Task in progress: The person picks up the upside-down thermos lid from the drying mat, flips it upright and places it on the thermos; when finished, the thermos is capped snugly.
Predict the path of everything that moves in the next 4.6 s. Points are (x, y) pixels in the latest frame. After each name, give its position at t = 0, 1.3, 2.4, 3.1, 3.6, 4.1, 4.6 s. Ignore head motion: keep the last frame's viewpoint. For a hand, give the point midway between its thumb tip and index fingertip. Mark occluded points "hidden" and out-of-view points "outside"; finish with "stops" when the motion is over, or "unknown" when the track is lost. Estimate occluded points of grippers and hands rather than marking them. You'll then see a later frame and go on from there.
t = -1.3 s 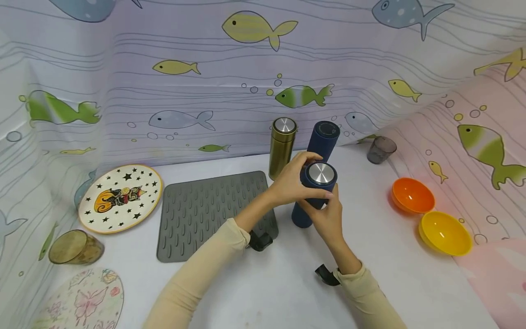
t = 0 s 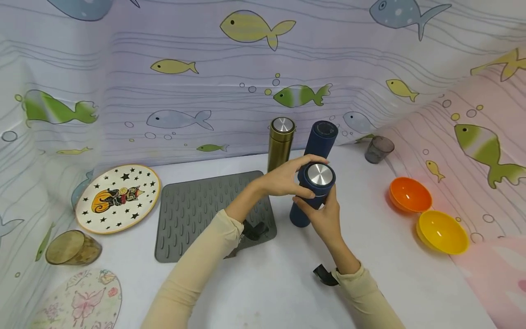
navy thermos lid with silver top: (317, 177) (317, 177) (315, 181) (310, 183) (304, 189) (316, 184) (335, 168)
navy thermos body with steel rim: (306, 206) (306, 206) (304, 208) (302, 209) (298, 211) (305, 208) (319, 195)
left hand: (319, 177) (317, 173) (316, 183) (311, 183) (307, 192) (317, 185) (303, 184)
right hand: (305, 188) (304, 186) (302, 189) (298, 190) (294, 194) (301, 192) (318, 177)

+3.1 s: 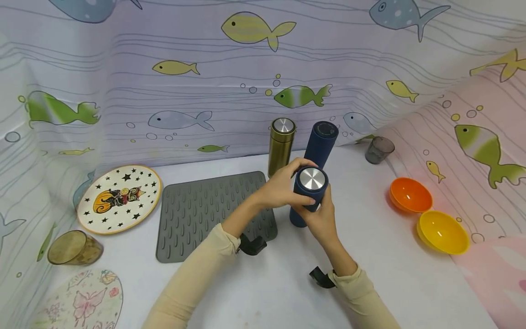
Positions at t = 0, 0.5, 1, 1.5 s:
navy thermos lid with silver top: (311, 183) (305, 190) (317, 184) (336, 168)
navy thermos body with steel rim: (302, 209) (299, 211) (305, 208) (320, 195)
right hand: (299, 190) (294, 194) (302, 192) (318, 178)

